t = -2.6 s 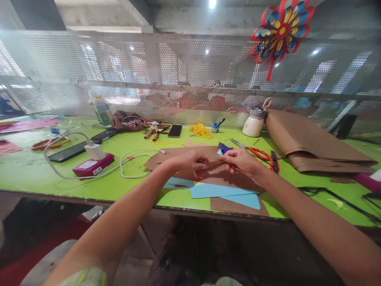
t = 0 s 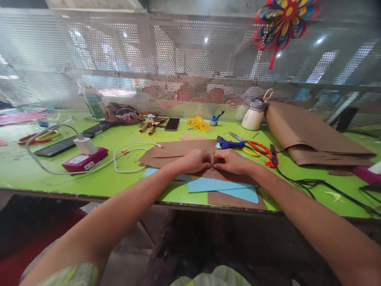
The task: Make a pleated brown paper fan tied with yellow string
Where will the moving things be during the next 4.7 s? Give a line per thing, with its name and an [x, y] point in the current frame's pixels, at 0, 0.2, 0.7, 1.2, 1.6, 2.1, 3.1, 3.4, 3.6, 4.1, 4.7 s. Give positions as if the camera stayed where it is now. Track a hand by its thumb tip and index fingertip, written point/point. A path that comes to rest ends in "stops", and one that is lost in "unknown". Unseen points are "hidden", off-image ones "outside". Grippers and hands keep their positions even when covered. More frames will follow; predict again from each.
pleated brown paper: [212, 160] [213, 159] [213, 159] [213, 159] [214, 160] [213, 159] [211, 164] [205, 165] [203, 163] [207, 160] [212, 153]
left hand: [210, 166]/[210, 166] [210, 166]/[210, 167] [207, 166]/[209, 167] [199, 166]/[209, 167] [206, 165]/[207, 169] [206, 167]/[209, 168] [210, 167]/[209, 169] [211, 157]/[203, 166] [213, 156]/[211, 169] [217, 156]/[205, 169] [217, 156]/[217, 160]
right hand: [214, 166]/[215, 167] [215, 167]/[216, 168] [218, 167]/[218, 168] [223, 167]/[219, 168] [219, 166]/[218, 168] [222, 167]/[217, 168] [224, 168]/[218, 168] [221, 162]/[217, 164] [220, 158]/[214, 161] [222, 156]/[214, 157] [216, 151]/[217, 156]

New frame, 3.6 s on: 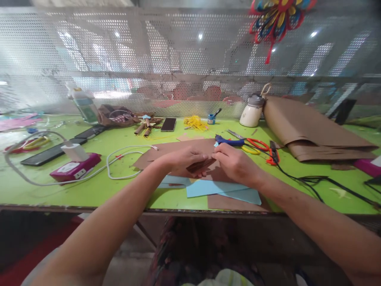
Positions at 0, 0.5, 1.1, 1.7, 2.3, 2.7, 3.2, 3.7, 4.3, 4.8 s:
pleated brown paper: [201, 164] [205, 161] [210, 154] [210, 154] [212, 149] [210, 149] [206, 134] [205, 138] [208, 138] [207, 143]
left hand: [211, 158]/[210, 171] [215, 157]/[204, 171] [215, 157]/[216, 161] [211, 156]/[211, 156] [205, 151]/[202, 156] [201, 152]/[195, 155] [197, 136]/[196, 131] [209, 144]/[220, 145] [218, 150]/[223, 155] [210, 151]/[213, 163]
right hand: [219, 159]/[212, 162] [221, 157]/[212, 158] [214, 152]/[215, 156] [216, 155]/[215, 160] [224, 147]/[223, 157] [223, 150]/[222, 155] [227, 140]/[222, 146] [221, 154]/[214, 144] [213, 159]/[217, 168] [223, 142]/[221, 147]

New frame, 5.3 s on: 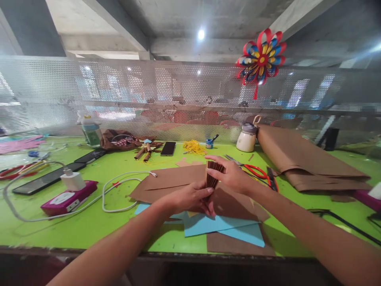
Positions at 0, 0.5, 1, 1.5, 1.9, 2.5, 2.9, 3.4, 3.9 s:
pleated brown paper: [212, 178] [212, 178] [215, 181] [213, 182] [211, 174] [208, 177] [207, 182] [205, 185] [206, 185]
left hand: [215, 191]/[215, 198] [217, 190]/[212, 202] [219, 189]/[216, 199] [211, 178]/[221, 191] [212, 180]/[209, 182] [208, 185]/[206, 184] [214, 183]/[209, 178] [213, 181]/[216, 185] [211, 180]/[215, 191]
right hand: [209, 171]/[204, 158] [214, 168]/[207, 162] [217, 173]/[210, 162] [218, 173]/[212, 161] [221, 172]/[215, 156] [213, 171]/[212, 165] [213, 173]/[214, 168] stops

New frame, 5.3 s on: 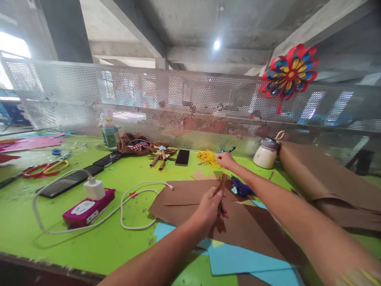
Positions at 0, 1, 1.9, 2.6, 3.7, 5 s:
pleated brown paper: [221, 191] [212, 185] [198, 158] [203, 166] [212, 174] [224, 182]
yellow string piece: hidden [215, 148] [212, 150] [206, 195] [221, 189] [230, 211]
left hand: [223, 190]/[224, 196] [214, 185]/[216, 190] [200, 157]/[204, 157] [204, 167]/[208, 168] [216, 176]/[218, 178] [225, 184]/[231, 189]
right hand: [215, 159]/[216, 162] [216, 135]/[219, 143] [219, 137]/[218, 144] [214, 223]/[219, 230] [222, 195]/[221, 201] [232, 171]/[232, 176]

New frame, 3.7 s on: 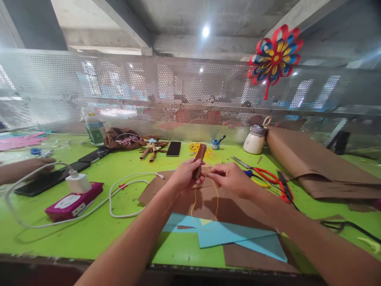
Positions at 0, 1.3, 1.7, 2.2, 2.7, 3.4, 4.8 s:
pleated brown paper: [199, 160] [210, 167] [217, 169] [217, 168] [211, 165] [204, 162] [203, 161]
yellow string piece: [207, 173] [216, 193] [218, 195] [219, 194] [219, 191] [215, 182] [203, 172]
left hand: [202, 162]/[204, 164] [212, 168]/[217, 173] [217, 170]/[222, 176] [217, 167]/[223, 176] [213, 168]/[218, 172] [206, 164]/[211, 166] [203, 165]/[209, 166]
right hand: [207, 178]/[207, 184] [217, 156]/[218, 161] [223, 153]/[224, 159] [223, 157]/[225, 163] [223, 157]/[223, 162] [221, 161]/[222, 169] [203, 187]/[199, 191]

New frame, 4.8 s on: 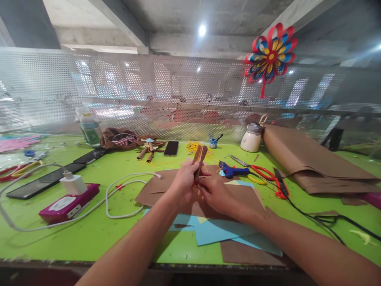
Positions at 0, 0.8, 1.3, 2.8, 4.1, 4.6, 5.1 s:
pleated brown paper: [199, 160] [195, 163] [194, 163] [201, 168] [203, 166] stops
yellow string piece: [199, 171] [208, 185] [209, 184] [209, 188] [212, 189] stops
blue hot glue gun: [230, 171] [230, 171] [237, 170] [230, 162] [234, 158] [235, 156] [236, 154]
left hand: [200, 164]/[205, 165] [198, 164]/[198, 167] [197, 165]/[197, 168] [204, 171]/[206, 169] [206, 172]/[208, 170] stops
right hand: [200, 186]/[195, 190] [232, 164]/[228, 164] [244, 174]/[243, 173] [236, 165]/[233, 172] [237, 162]/[235, 171] [238, 160]/[235, 169] [239, 158]/[237, 168]

